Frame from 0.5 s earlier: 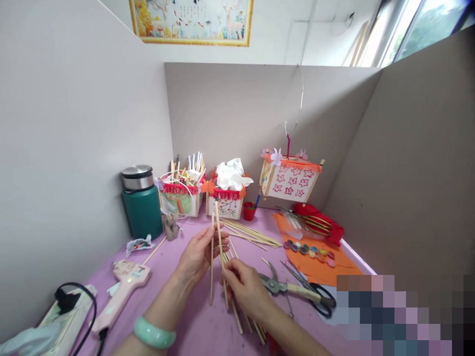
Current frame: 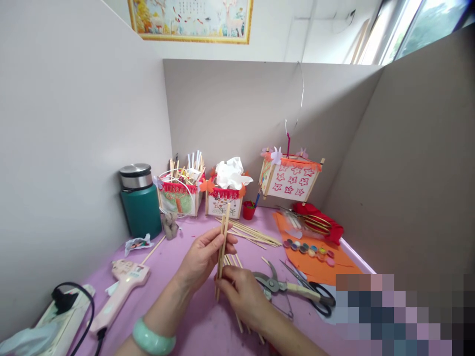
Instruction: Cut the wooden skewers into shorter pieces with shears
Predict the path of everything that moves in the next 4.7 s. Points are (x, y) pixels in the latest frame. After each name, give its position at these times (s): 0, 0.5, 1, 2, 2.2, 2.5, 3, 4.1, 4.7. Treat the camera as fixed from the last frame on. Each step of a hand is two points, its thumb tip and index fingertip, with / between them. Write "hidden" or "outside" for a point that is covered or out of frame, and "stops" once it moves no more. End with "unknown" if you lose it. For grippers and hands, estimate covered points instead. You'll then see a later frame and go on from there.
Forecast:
shorter wooden skewer: (220, 259) (221, 259) (221, 251) (224, 257) (224, 256) (223, 255) (225, 251) (217, 240) (221, 245)
longer wooden skewer: (223, 249) (226, 250) (223, 244) (223, 249) (223, 248) (222, 247) (222, 245) (248, 246) (233, 262)
left hand: (224, 235)/(231, 225) (226, 240)/(234, 235) (223, 233)/(232, 223) (227, 232)/(234, 228) (227, 230)/(235, 222) (227, 226)/(234, 223) (227, 228)/(233, 222) (218, 225)/(225, 221) (223, 228)/(231, 225)
right hand: (220, 279)/(221, 288) (220, 278)/(215, 286) (220, 280)/(219, 280) (220, 282)/(222, 289) (221, 280)/(221, 287) (220, 279)/(221, 287) (225, 272)/(224, 286) (249, 234)/(242, 244) (231, 250)/(236, 270)

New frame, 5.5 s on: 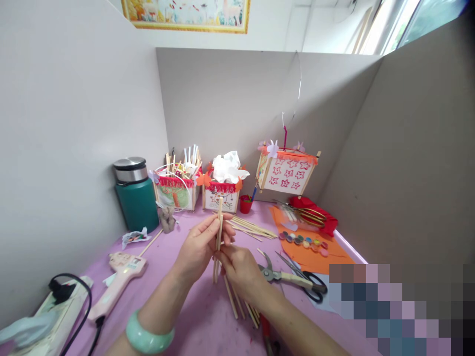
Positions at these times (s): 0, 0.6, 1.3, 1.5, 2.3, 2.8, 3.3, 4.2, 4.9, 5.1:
red-handled pruning shears: (270, 283) (270, 283) (260, 233) (248, 222) (267, 216) (261, 219) (260, 221) (263, 243) (265, 246) (266, 249)
shorter wooden skewer: (218, 245) (215, 247) (219, 258) (220, 253) (212, 247) (214, 252) (219, 251) (218, 258) stops
longer wooden skewer: (219, 240) (215, 239) (221, 248) (223, 241) (212, 241) (214, 242) (220, 244) (219, 249) stops
left hand: (221, 220)/(231, 217) (219, 217)/(225, 223) (240, 230)/(239, 228) (240, 231)/(240, 233) (217, 217)/(225, 219) (218, 219)/(225, 219) (226, 223)/(233, 228) (227, 226)/(229, 239) (231, 227)/(231, 241) (231, 227)/(232, 241)
right hand: (218, 251)/(215, 262) (254, 255)/(249, 249) (287, 238)/(285, 241) (263, 228)/(261, 228) (258, 238)/(253, 223) (251, 241)/(249, 218) (274, 252)/(256, 216) (302, 266)/(266, 239) (294, 268)/(274, 251) (296, 269)/(271, 250)

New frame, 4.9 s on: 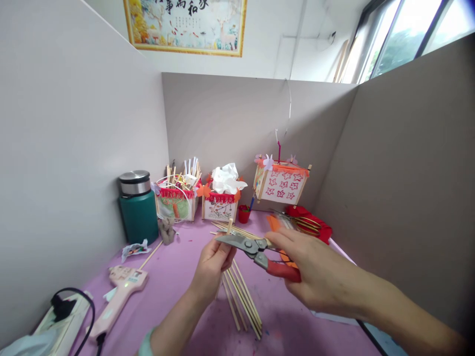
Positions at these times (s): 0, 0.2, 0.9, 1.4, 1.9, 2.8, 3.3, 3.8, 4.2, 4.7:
red-handled pruning shears: (265, 254) (266, 256) (260, 262) (255, 269) (254, 270) stops
shorter wooden skewer: (222, 267) (222, 268) (187, 276) (191, 283) (188, 284) (187, 283) (186, 284) stops
longer wooden skewer: (224, 259) (225, 260) (194, 271) (195, 273) (193, 277) stops
left hand: (233, 237)/(233, 250) (233, 237)/(234, 251) (225, 247)/(223, 252) (226, 249)/(224, 258) (225, 249)/(222, 261) (225, 249)/(225, 257) (227, 248)/(221, 265) (226, 249)/(223, 262) (225, 248)/(225, 257) (227, 248)/(221, 266)
right hand: (292, 275)/(273, 259) (293, 276)/(271, 259) (265, 287)/(255, 273) (261, 297)/(251, 281) (261, 298)/(252, 284) (258, 296)/(251, 283) (260, 299)/(252, 286) stops

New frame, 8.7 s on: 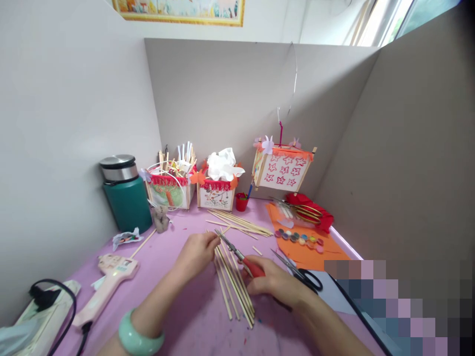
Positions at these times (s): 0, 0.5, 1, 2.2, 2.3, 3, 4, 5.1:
red-handled pruning shears: (246, 262) (244, 264) (246, 262) (248, 263) (253, 257) (251, 258) (256, 252) (250, 256)
shorter wooden skewer: (177, 273) (177, 271) (176, 273) (179, 271) (177, 269) (175, 270) (177, 260) (182, 257)
longer wooden skewer: (185, 265) (185, 264) (182, 264) (185, 263) (184, 261) (181, 264) (183, 256) (186, 253)
left hand: (219, 238)/(218, 252) (219, 238)/(220, 251) (218, 239)/(216, 249) (215, 235)/(217, 246) (213, 233)/(215, 244) (217, 235)/(215, 242) (219, 230)/(219, 238) (219, 231)/(220, 234)
right hand: (250, 292)/(241, 276) (249, 293)/(242, 278) (250, 292)/(243, 276) (249, 288)/(244, 275) (253, 283)/(247, 270) (254, 286)/(250, 275) (268, 283)/(247, 273) (257, 276)/(247, 243)

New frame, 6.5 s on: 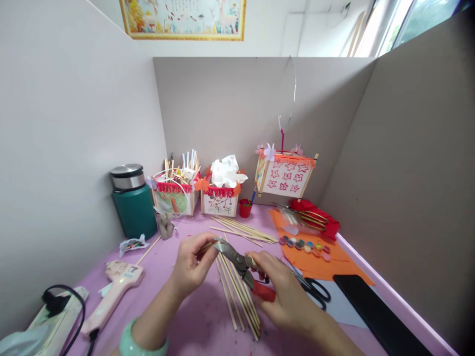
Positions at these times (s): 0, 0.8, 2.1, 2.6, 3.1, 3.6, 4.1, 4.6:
left hand: (219, 247)/(222, 250) (220, 241)/(222, 241) (220, 238)/(222, 238) (219, 239)/(221, 242) (220, 236)/(224, 241) (219, 238)/(223, 246) (218, 238)/(223, 247) (219, 237)/(220, 249)
right hand: (264, 295)/(247, 269) (266, 291)/(249, 259) (264, 291)/(250, 268) (265, 288)/(254, 271) (265, 289)/(251, 264) (265, 290)/(250, 261) (264, 289)/(249, 261) (263, 286)/(256, 278)

